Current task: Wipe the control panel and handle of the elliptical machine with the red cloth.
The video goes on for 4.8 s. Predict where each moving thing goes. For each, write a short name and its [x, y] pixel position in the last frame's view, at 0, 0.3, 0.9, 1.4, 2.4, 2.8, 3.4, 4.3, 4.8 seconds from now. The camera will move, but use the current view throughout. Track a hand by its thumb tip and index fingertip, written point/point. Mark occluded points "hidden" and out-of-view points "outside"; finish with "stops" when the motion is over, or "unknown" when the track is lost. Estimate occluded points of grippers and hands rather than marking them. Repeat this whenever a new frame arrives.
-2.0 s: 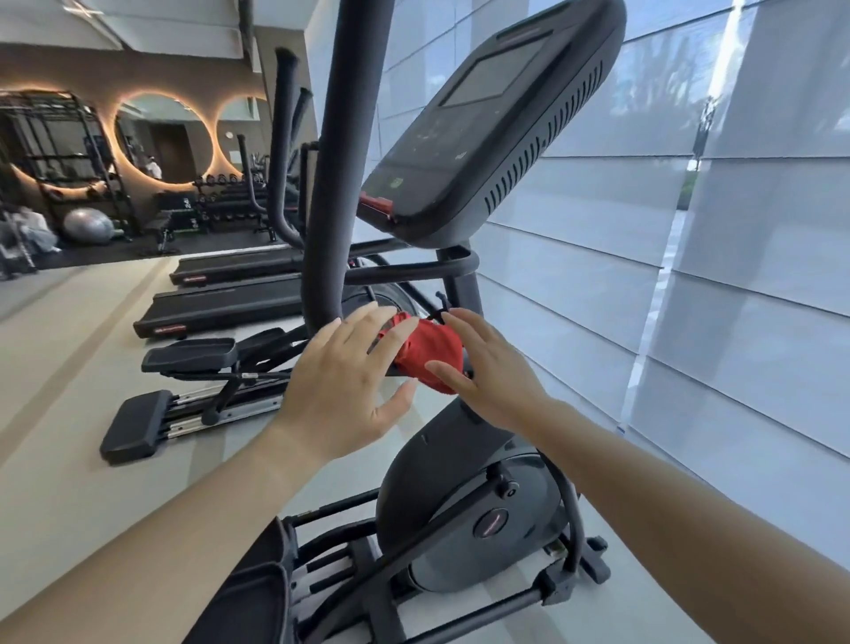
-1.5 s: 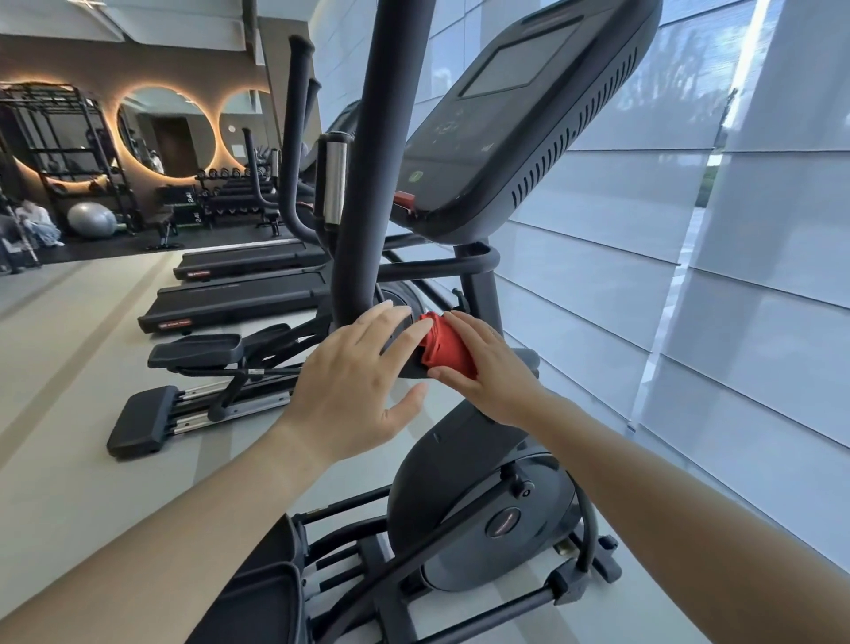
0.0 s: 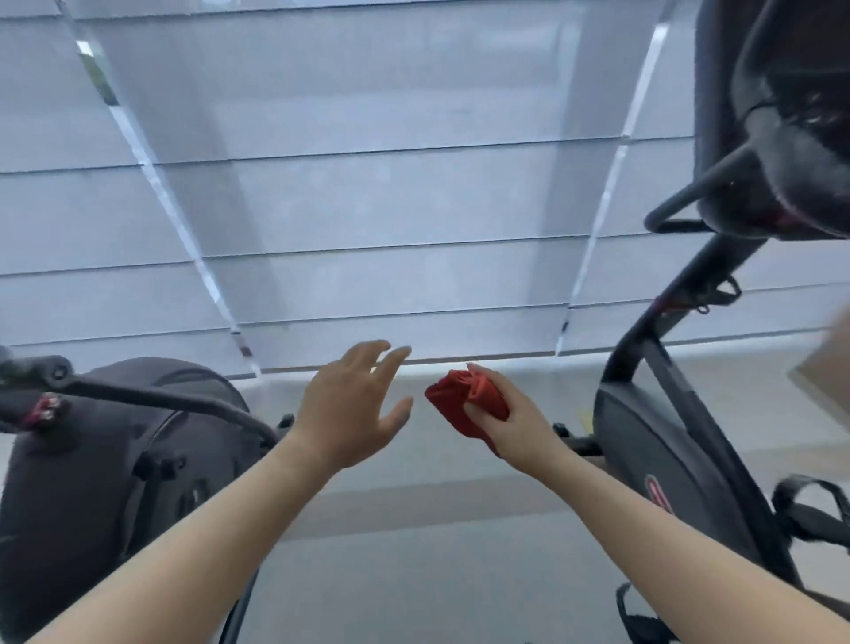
red cloth: [466, 400] [575, 328] [702, 204] outside [754, 77] outside outside outside outside
left hand: [412, 396]/[405, 345] [544, 315]/[540, 276] [660, 186]/[667, 144] [760, 159]/[785, 124] [676, 96]/[704, 67] [696, 50]/[722, 19] [722, 24]/outside [734, 24]/outside [739, 22]/outside
right hand: [466, 405]/[464, 365] [578, 332]/[578, 297] [707, 200]/[711, 169] outside [745, 78]/[758, 52] outside outside outside outside

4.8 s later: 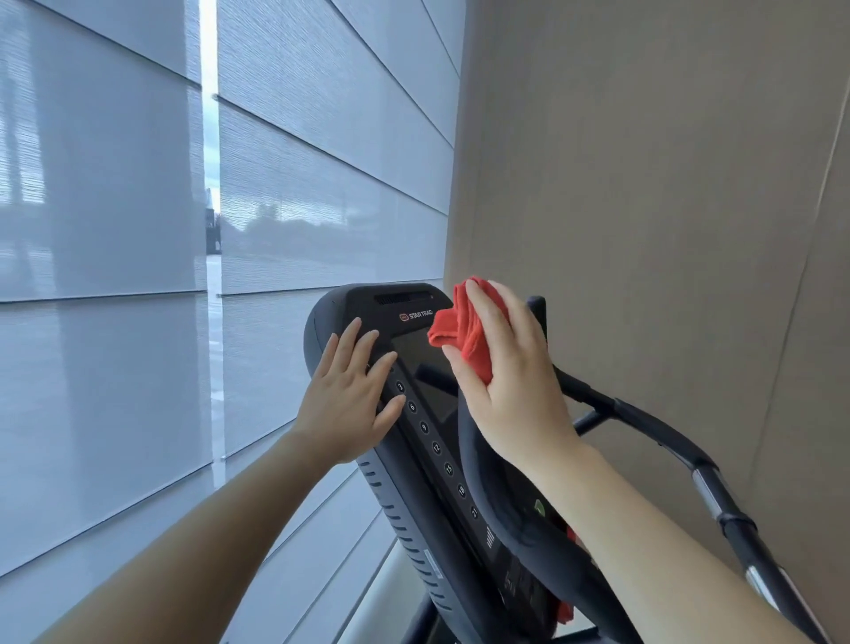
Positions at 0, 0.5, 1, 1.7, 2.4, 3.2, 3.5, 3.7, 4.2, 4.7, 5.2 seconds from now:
red cloth: [466, 325] [484, 331] [484, 366] [478, 383] [481, 363] [476, 435] [472, 400] [474, 432] [520, 397] [508, 356] [510, 347]
left hand: [407, 392]/[392, 348] [403, 393]/[393, 366] [403, 397]/[395, 370] [404, 398]/[396, 374] [406, 397]/[395, 376] [407, 397]/[396, 376] [405, 396]/[396, 376] [406, 397]/[395, 375] [404, 401]/[398, 376] [406, 400]/[383, 349] [407, 403]/[380, 352]
right hand: [445, 339]/[469, 281] [467, 348]/[489, 282] [457, 382]/[502, 307] [461, 391]/[494, 333] [469, 374]/[494, 320] [465, 450]/[480, 388] [456, 413]/[481, 354] [462, 446]/[480, 383] [513, 405]/[530, 343] [499, 365]/[507, 310] [510, 361]/[506, 303]

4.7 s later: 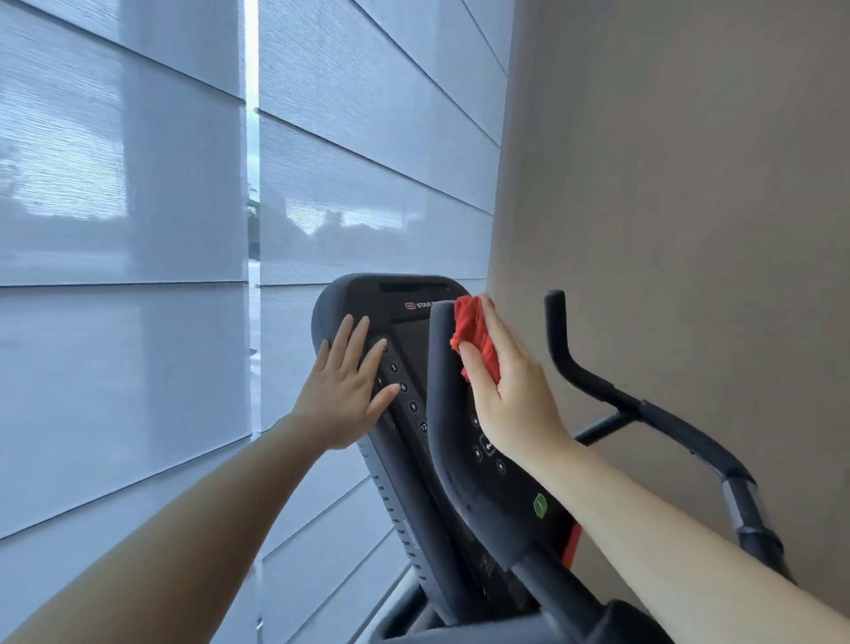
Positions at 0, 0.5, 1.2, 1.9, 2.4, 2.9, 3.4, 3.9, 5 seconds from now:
red cloth: [473, 336] [473, 326] [489, 328] [457, 361] [425, 379] [433, 313] [438, 375] [426, 387] [425, 394]
left hand: [394, 379]/[379, 332] [396, 383]/[376, 335] [399, 383]/[378, 335] [388, 367]/[386, 368] stops
right hand: [459, 343]/[478, 292] [469, 339]/[473, 285] [487, 333]/[490, 282] [440, 372]/[472, 317] [414, 394]/[434, 337] [428, 337]/[427, 291] [427, 413]/[418, 351] [410, 407]/[422, 352] [411, 397]/[447, 346]

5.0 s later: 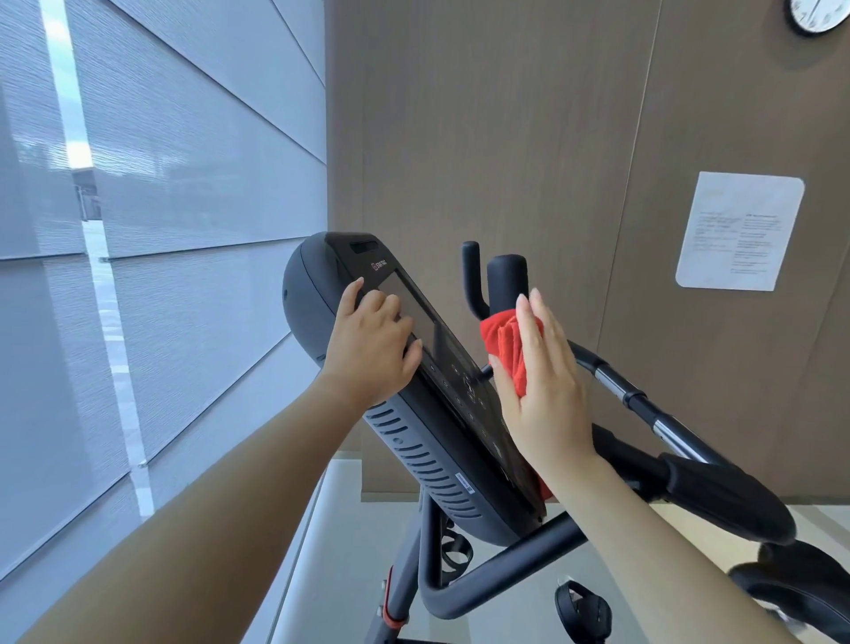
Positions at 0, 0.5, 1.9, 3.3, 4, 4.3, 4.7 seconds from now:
red cloth: [509, 345] [511, 285] [524, 352] [544, 415] [579, 334] [548, 295] [549, 346]
left hand: [418, 334]/[396, 338] [418, 334]/[397, 338] [418, 334]/[395, 339] [427, 355]/[404, 339] [443, 321]/[439, 288] [482, 279]/[478, 239] [520, 273]/[518, 242]
right hand: [494, 351]/[522, 297] [494, 296]/[530, 247] [511, 365]/[528, 310] [536, 427]/[548, 373] [567, 318]/[561, 306] [545, 271]/[527, 261] [543, 332]/[524, 316]

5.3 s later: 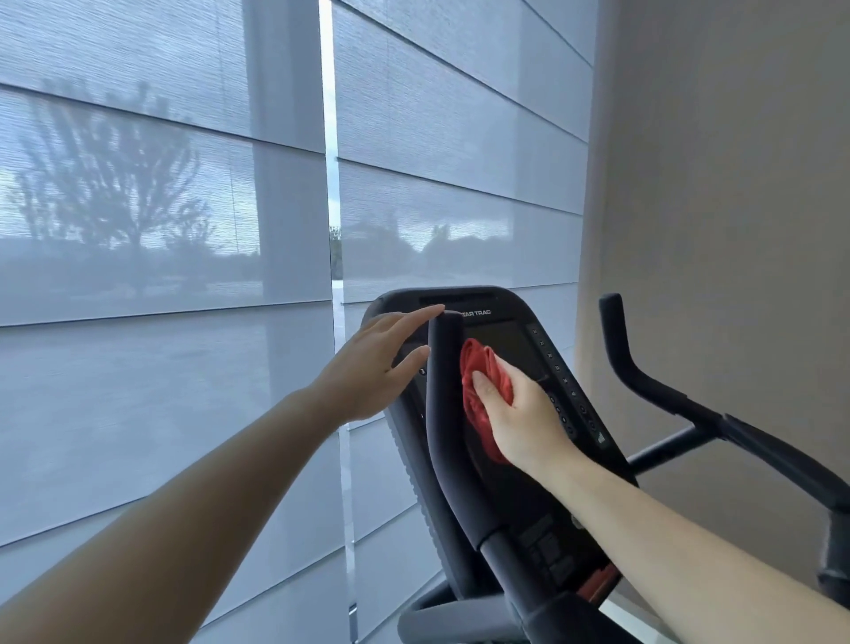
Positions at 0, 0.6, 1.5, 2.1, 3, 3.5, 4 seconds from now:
red cloth: [483, 392] [443, 415] [420, 412] [431, 338] [411, 408] [420, 419] [444, 464]
left hand: [426, 345]/[440, 301] [403, 351]/[425, 324] [412, 384]/[427, 373] [413, 385]/[428, 371] [414, 385]/[430, 371] [413, 385]/[428, 374] [420, 392]/[430, 376]
right hand: [472, 375]/[466, 355] [418, 426]/[468, 369] [401, 419]/[443, 371] [411, 354]/[429, 307] [393, 402]/[429, 364] [411, 415]/[439, 374] [437, 476]/[468, 426]

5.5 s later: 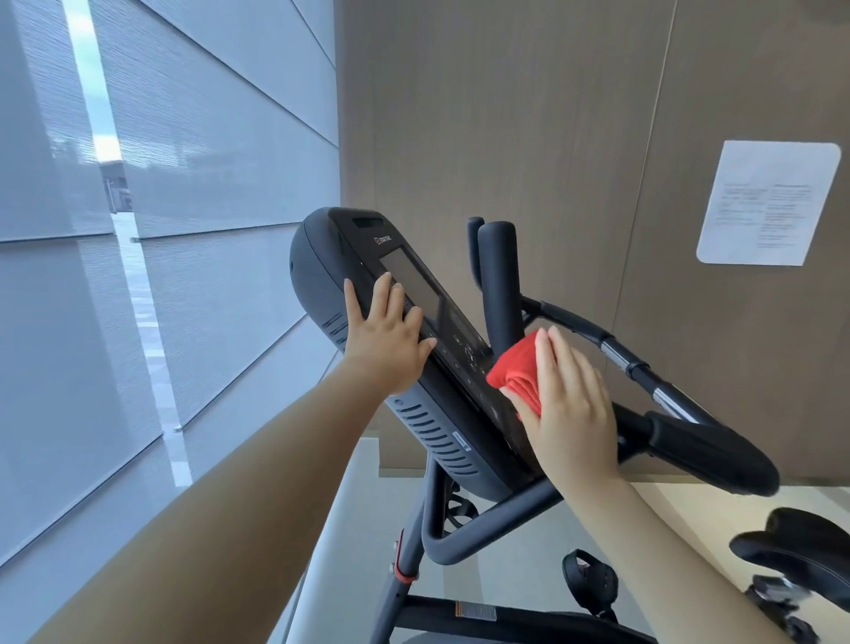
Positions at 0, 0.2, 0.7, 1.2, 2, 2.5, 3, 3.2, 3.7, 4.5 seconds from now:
red cloth: [519, 372] [540, 390] [527, 365] [497, 275] [503, 290] [504, 305] [517, 332] [547, 334] [606, 392] [664, 433]
left hand: [435, 330]/[409, 308] [435, 330]/[409, 309] [434, 331]/[411, 309] [434, 331]/[410, 309] [434, 331]/[410, 309] [433, 332]/[411, 310] [432, 332]/[409, 310] [431, 333]/[408, 312] [430, 354]/[432, 321] [608, 353]/[598, 325]
right hand: [511, 387]/[550, 337] [531, 397]/[568, 349] [515, 369]/[548, 323] [475, 280]/[535, 235] [487, 295]/[511, 242] [487, 313]/[517, 258] [507, 337]/[520, 282] [535, 341]/[545, 280] [595, 396]/[591, 342] [665, 445]/[635, 389]

